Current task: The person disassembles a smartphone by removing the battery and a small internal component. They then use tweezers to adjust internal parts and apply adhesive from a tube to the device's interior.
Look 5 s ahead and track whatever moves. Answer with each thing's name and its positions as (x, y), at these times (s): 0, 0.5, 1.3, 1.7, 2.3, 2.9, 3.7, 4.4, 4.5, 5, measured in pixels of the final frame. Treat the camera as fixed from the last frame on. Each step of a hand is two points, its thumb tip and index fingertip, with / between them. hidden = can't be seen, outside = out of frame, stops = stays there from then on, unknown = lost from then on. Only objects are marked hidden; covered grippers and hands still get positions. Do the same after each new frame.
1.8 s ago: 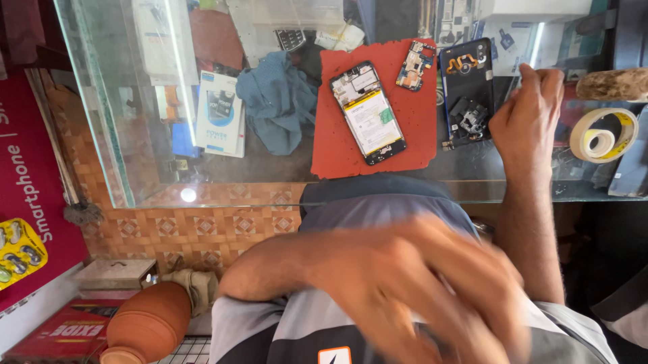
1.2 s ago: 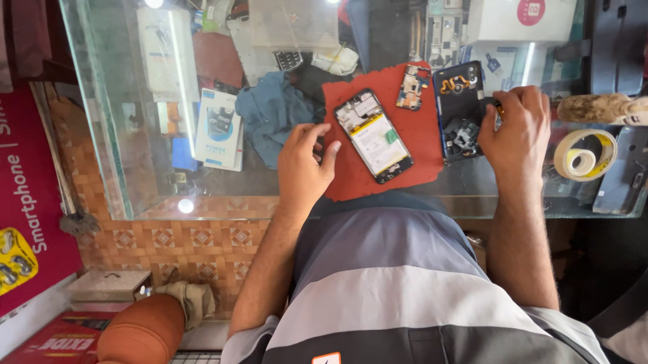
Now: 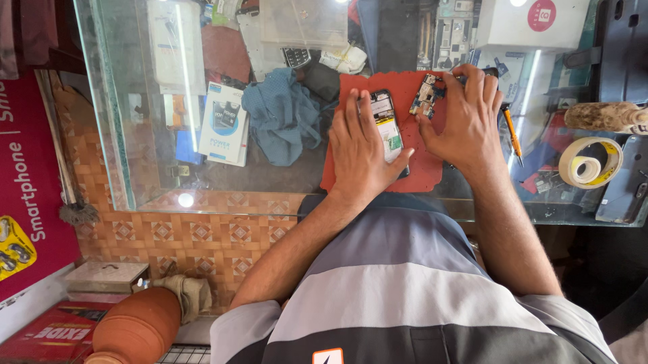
opened smartphone body with battery: (385, 133) (378, 129) (381, 130) (386, 131) (384, 138) (380, 142) (382, 148) stops
phone motherboard: (427, 96) (435, 104) (429, 107) (425, 103) (409, 104) (393, 111) (396, 120) stops
left hand: (408, 152)/(360, 92) (391, 156)/(348, 106) (394, 142)/(352, 89) (388, 127)/(370, 105) (377, 123)/(379, 104) (379, 128)/(379, 108) (371, 125)/(378, 120) (373, 129)/(381, 118) stops
right hand: (421, 121)/(443, 76) (423, 108)/(447, 87) (415, 117)/(431, 96) (420, 120)/(427, 101) (417, 119)/(423, 105) (411, 120)/(411, 110) (417, 122)/(411, 111) (422, 123)/(417, 119) (418, 126)/(421, 113) (417, 122)/(414, 114)

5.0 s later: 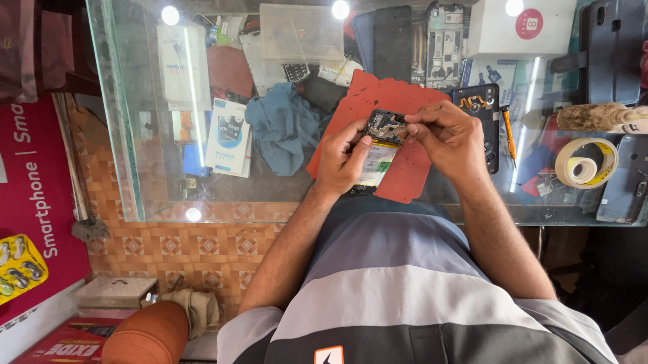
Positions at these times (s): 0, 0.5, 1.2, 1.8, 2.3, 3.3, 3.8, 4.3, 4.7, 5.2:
opened smartphone body with battery: (378, 154) (379, 155) (380, 156) (380, 157) (376, 150) (371, 141) stops
phone motherboard: (387, 126) (388, 128) (390, 131) (389, 133) (385, 122) (374, 124) (379, 116) (382, 120) (375, 117) (365, 122)
small camera module with flex connector: hidden hidden hidden hidden hidden hidden (451, 162) (453, 165) (435, 152) (382, 130)
left hand: (369, 137)/(376, 121) (374, 135)/(378, 122) (378, 136)/(380, 121) (373, 133)/(380, 123) (372, 133)/(372, 107) (376, 130)/(370, 124) (378, 126)/(373, 101) (381, 128)/(376, 99) (373, 124)/(358, 94) (367, 123)/(356, 117)
right hand: (412, 127)/(408, 119) (412, 125)/(409, 116) (411, 128)/(416, 117) (411, 128)/(416, 119) (409, 130)/(413, 119) (389, 135)/(392, 130) (483, 151)/(483, 142) (450, 175)/(451, 162) (441, 150)/(436, 142) (380, 136)/(389, 120)

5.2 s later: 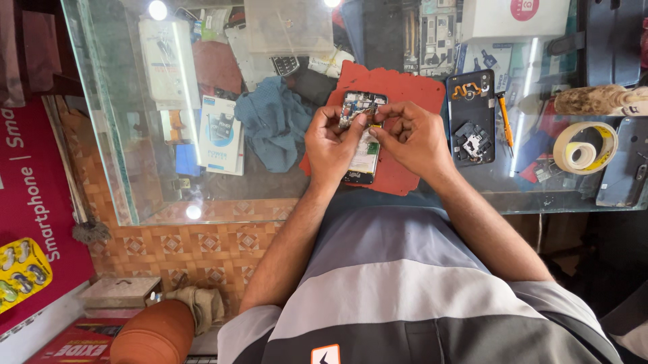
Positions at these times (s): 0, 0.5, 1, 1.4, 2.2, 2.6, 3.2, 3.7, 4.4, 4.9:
phone motherboard: (358, 117) (360, 124) (364, 123) (361, 124) (360, 124) (363, 124) (363, 124) (354, 138) (366, 142) (368, 141)
small camera module with flex connector: (376, 125) (380, 128) (382, 127) (380, 127) (378, 128) (387, 129) (400, 130) (412, 132) (418, 140) (404, 141)
left hand: (360, 119)/(349, 113) (363, 123)/(353, 119) (367, 124)/(360, 120) (365, 125)/(356, 119) (363, 124)/(352, 120) (367, 129)/(356, 120) (366, 128)/(355, 122) (353, 132)/(356, 115) (375, 141)/(371, 120) (377, 140)/(374, 119)
right hand: (374, 132)/(383, 115) (380, 126)/(382, 128) (386, 128)/(389, 130) (384, 129)/(382, 131) (381, 131)/(383, 132) (382, 132)/(386, 129) (390, 128)/(390, 127) (435, 136)/(434, 123) (422, 133)/(423, 130) (407, 141)/(410, 138)

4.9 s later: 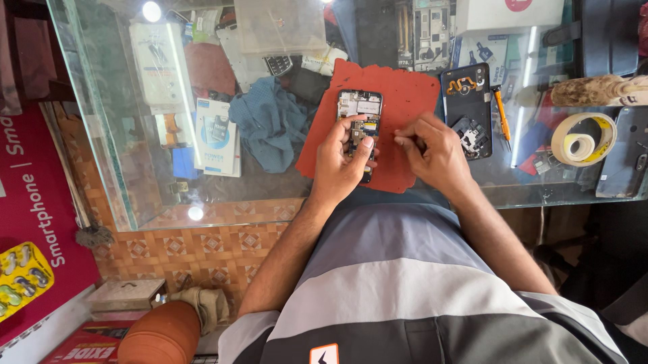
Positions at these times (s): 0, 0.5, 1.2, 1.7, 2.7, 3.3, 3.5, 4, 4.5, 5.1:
phone motherboard: (361, 140) (362, 140) (366, 139) (374, 144) (382, 150) (385, 149) (386, 148) (388, 150) (389, 152) (393, 154)
small camera module with flex connector: (398, 138) (409, 129) (411, 132) (403, 137) (390, 137) (392, 136) (394, 137) (396, 140) (397, 141) (402, 145)
left hand: (371, 138)/(367, 117) (369, 138)/(367, 118) (366, 139)/(365, 116) (376, 144)/(375, 123) (386, 148)/(388, 137) (382, 146)/(385, 138) (386, 149)/(386, 138) (390, 154)/(390, 140) (389, 155)/(389, 141) (394, 158)/(394, 146)
right hand: (401, 138)/(404, 135) (420, 119)/(427, 118) (414, 138)/(414, 126) (409, 143)/(408, 132) (397, 144)/(397, 134) (396, 150)/(399, 141) (398, 147)/(399, 142) (400, 149)/(407, 148) (403, 150)/(409, 149) (407, 153)/(415, 154)

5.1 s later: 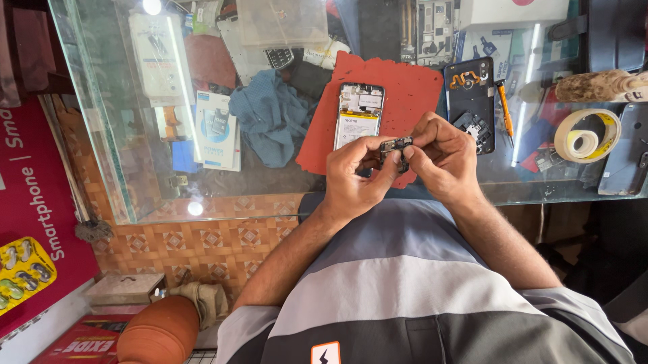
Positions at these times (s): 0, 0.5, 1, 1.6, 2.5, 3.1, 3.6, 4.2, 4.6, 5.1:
phone motherboard: (396, 151) (400, 148) (399, 149) (395, 147) (367, 132) (369, 130) (373, 130) (390, 143) stops
small camera module with flex connector: (405, 142) (409, 139) (408, 140) (401, 138) (366, 117) (362, 114) (369, 112) (396, 127) stops
tiny black camera component: hidden hidden hidden hidden hidden (473, 151) (475, 153) (416, 153) (405, 146) (404, 148)
left hand: (397, 155)/(397, 143) (397, 155)/(400, 139) (396, 152)/(400, 137) (396, 150)/(397, 137) (369, 136)/(363, 125) (369, 138)/(363, 120) (372, 139)/(367, 118) (390, 150)/(391, 134) (392, 152)/(391, 135) (397, 150)/(394, 134)
right hand: (410, 149)/(418, 151) (406, 148)/(416, 143) (410, 150)/(411, 139) (412, 137)/(409, 133) (471, 143)/(489, 121) (492, 133)/(497, 128) (479, 157)/(488, 152) (415, 155)/(425, 150) (412, 154)/(409, 145) (411, 160)/(411, 151)

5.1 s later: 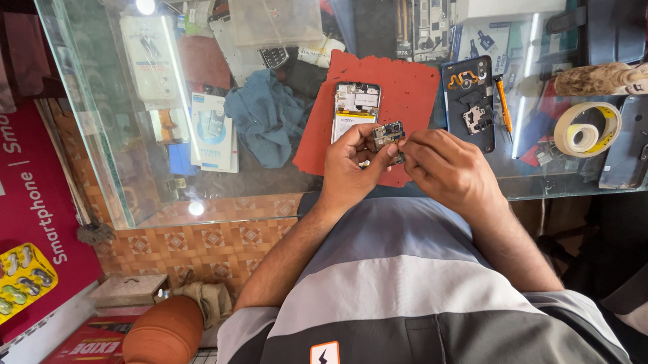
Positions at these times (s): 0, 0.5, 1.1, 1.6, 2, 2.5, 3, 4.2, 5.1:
opened smartphone body with battery: (353, 127) (353, 127) (353, 127) (353, 127) (353, 127) (353, 127) (356, 129) (371, 143) (373, 143)
phone motherboard: (389, 140) (376, 145) (382, 156) (385, 157) (379, 151) (376, 135) (431, 88) (391, 87) (382, 112)
small camera module with flex connector: (396, 128) (386, 134) (395, 150) (398, 151) (389, 142) (373, 122) (434, 67) (389, 74) hidden
tiny black camera component: (401, 146) (390, 151) (396, 159) (399, 159) hidden hidden hidden hidden hidden
left hand: (394, 148)/(391, 131) (382, 149)/(379, 132) (389, 161)/(384, 146) (392, 162)/(387, 148) (387, 155)/(385, 141) (376, 142)/(374, 137) (385, 139)/(320, 95) (377, 123)/(364, 97) (363, 133)/(364, 96)
right hand: (408, 158)/(408, 149) (395, 157)/(403, 150) (400, 161)/(407, 157) (403, 161)/(410, 157) (398, 162)/(404, 155) (403, 144)/(399, 142) (440, 104)/(442, 98) (408, 101)/(411, 90) (404, 114)/(403, 103)

